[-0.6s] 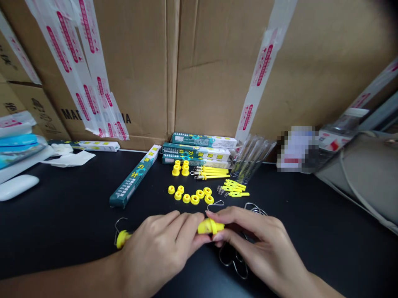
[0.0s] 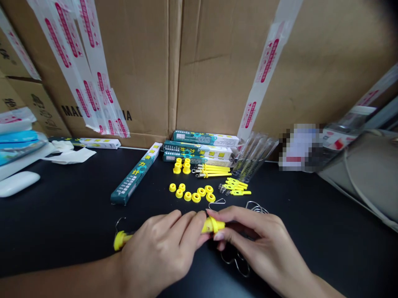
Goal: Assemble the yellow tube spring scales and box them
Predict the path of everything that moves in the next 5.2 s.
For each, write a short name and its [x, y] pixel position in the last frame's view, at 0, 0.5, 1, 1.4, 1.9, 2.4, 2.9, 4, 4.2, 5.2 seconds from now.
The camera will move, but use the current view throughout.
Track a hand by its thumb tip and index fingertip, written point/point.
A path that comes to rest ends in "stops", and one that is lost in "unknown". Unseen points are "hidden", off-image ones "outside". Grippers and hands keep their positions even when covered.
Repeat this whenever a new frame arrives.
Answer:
left hand: [207, 232]/[205, 220] [217, 235]/[214, 209] [213, 232]/[205, 223] [213, 229]/[203, 222] [211, 230]/[205, 217] [214, 233]/[203, 234] [216, 235]/[201, 238] [221, 240]/[200, 242] [220, 241]/[200, 238] [213, 231]/[200, 237]
right hand: [214, 230]/[208, 225] [211, 229]/[218, 226] [208, 228]/[214, 231] [211, 224]/[218, 223] [213, 216]/[219, 225] [205, 228]/[213, 240] [212, 230]/[216, 239] [212, 231]/[219, 243] [207, 231]/[213, 232] [207, 229]/[215, 236]

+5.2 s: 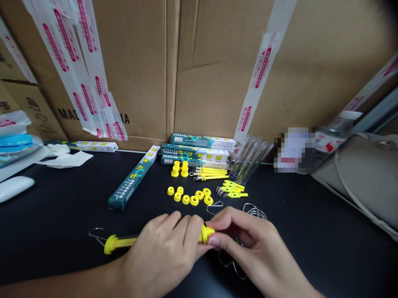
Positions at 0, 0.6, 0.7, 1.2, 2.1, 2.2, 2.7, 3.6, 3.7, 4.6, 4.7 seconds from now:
yellow tube spring scale: [160, 239] [175, 229] [175, 230] [175, 232] [173, 236] [173, 236] [174, 236] [171, 228] [172, 227] [176, 233] [175, 233]
left hand: [211, 234]/[198, 240] [192, 223]/[197, 210] [190, 223]/[199, 210] [193, 230]/[201, 213] [197, 230]/[204, 219] [196, 231]/[204, 219] [192, 233]/[202, 218] [196, 224]/[194, 218] [199, 225]/[196, 215] [207, 232]/[201, 219] [208, 231]/[201, 219]
right hand: [205, 232]/[213, 239] [216, 204]/[213, 208] [217, 203]/[215, 210] [214, 203]/[221, 227] [211, 219]/[211, 228] [213, 218]/[213, 230] [211, 223]/[212, 220] [221, 210]/[215, 200] [220, 203]/[213, 201] [213, 226]/[215, 214] [213, 228]/[215, 211]

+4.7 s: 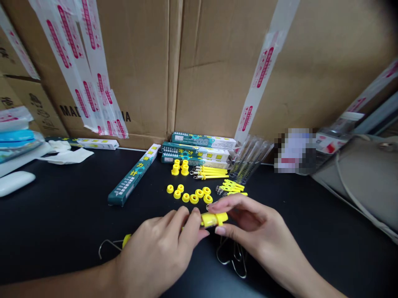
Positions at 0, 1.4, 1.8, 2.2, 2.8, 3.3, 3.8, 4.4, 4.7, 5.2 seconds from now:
U-shaped metal wire handle: hidden hidden hidden hidden hidden hidden hidden [246, 220] [250, 220] [251, 208]
left hand: [206, 228]/[200, 216] [203, 224]/[199, 216] [201, 224]/[198, 218] [202, 225]/[197, 222] [202, 226]/[197, 223] [202, 224]/[198, 222] [197, 220]/[195, 222] [198, 223]/[197, 218] stops
right hand: [212, 225]/[214, 209] [218, 212]/[211, 207] [218, 213]/[211, 207] [214, 220]/[210, 205] [214, 220]/[210, 210] [213, 225]/[208, 205] [252, 180]/[242, 178] [243, 211]/[240, 216] [245, 210]/[246, 217] [247, 194]/[249, 202]

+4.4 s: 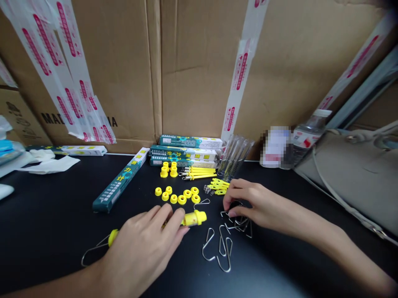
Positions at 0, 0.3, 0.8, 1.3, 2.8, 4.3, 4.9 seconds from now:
yellow tube spring scale: [158, 228] [158, 227] [157, 228] [158, 227] [155, 227] [152, 233] [153, 241]
U-shaped metal wire handle: [231, 217] [234, 216] [234, 204] [208, 220] [209, 226] [202, 235] [198, 235]
left hand: [183, 223]/[183, 219] [185, 224]/[184, 218] [185, 224]/[184, 219] [181, 221]/[183, 220] [186, 225]/[181, 225] [181, 231]/[177, 235] [182, 234]/[179, 236]
right hand: [229, 208]/[226, 213] [229, 207]/[231, 214] [230, 192]/[232, 199] [205, 208]/[198, 214] [209, 218]/[196, 212] [203, 234]/[190, 220] [208, 232]/[201, 244]

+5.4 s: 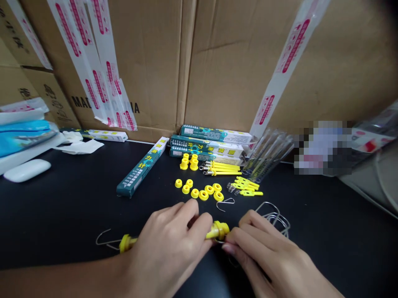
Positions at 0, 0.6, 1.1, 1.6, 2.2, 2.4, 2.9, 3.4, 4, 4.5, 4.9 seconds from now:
yellow tube spring scale: [174, 237] [172, 235] [172, 234] [174, 234] [174, 234] [175, 233] [177, 225] [179, 230] [176, 234] [176, 232] [175, 230]
U-shaped metal wire handle: [223, 242] [224, 237] [225, 236] [225, 231] [225, 229] [224, 229] [232, 226] [241, 238] [240, 238] [236, 228] [236, 229]
left hand: [199, 233]/[203, 239] [203, 234]/[206, 237] [201, 232]/[207, 241] [203, 232]/[210, 234] [205, 232]/[208, 239] [204, 234]/[207, 239] [206, 227]/[210, 225] [216, 233]/[203, 226] [208, 228]/[201, 234] [224, 245]/[205, 224] [219, 240]/[203, 230]
right hand: [232, 238]/[233, 266] [237, 233]/[235, 258] [231, 227]/[238, 260] [231, 219]/[237, 252] [227, 213]/[234, 243] [224, 212]/[236, 246] [215, 225]/[214, 217] [218, 239]/[214, 220] [221, 234]/[211, 218] [220, 213]/[221, 236] [220, 210]/[227, 245]

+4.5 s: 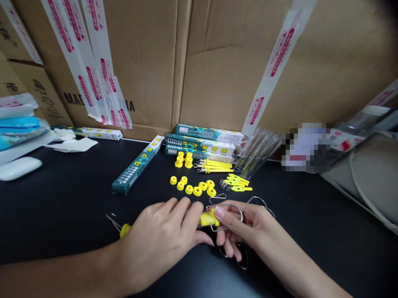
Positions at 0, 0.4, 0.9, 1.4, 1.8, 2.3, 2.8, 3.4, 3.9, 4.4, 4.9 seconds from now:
U-shaped metal wire handle: [226, 219] [226, 219] [221, 212] [224, 219] [222, 219] [221, 217] [222, 218] [220, 219] [216, 216] [217, 221] [218, 219]
left hand: [215, 234]/[198, 217] [211, 230]/[196, 223] [200, 217]/[191, 227] [209, 227]/[198, 214] [209, 231]/[189, 233] [207, 226]/[188, 225] [207, 227]/[191, 223] [205, 222]/[196, 210] [197, 229]/[195, 218] [203, 234]/[200, 223] [201, 232]/[197, 220]
right hand: [211, 206]/[212, 227] [212, 203]/[218, 234] [208, 231]/[205, 200] [213, 222]/[206, 206] [240, 214]/[223, 227] [220, 219]/[214, 205] [220, 218]/[213, 208] [231, 218]/[217, 208] [214, 215]/[206, 210] [212, 212]/[210, 226] [218, 207]/[210, 218]

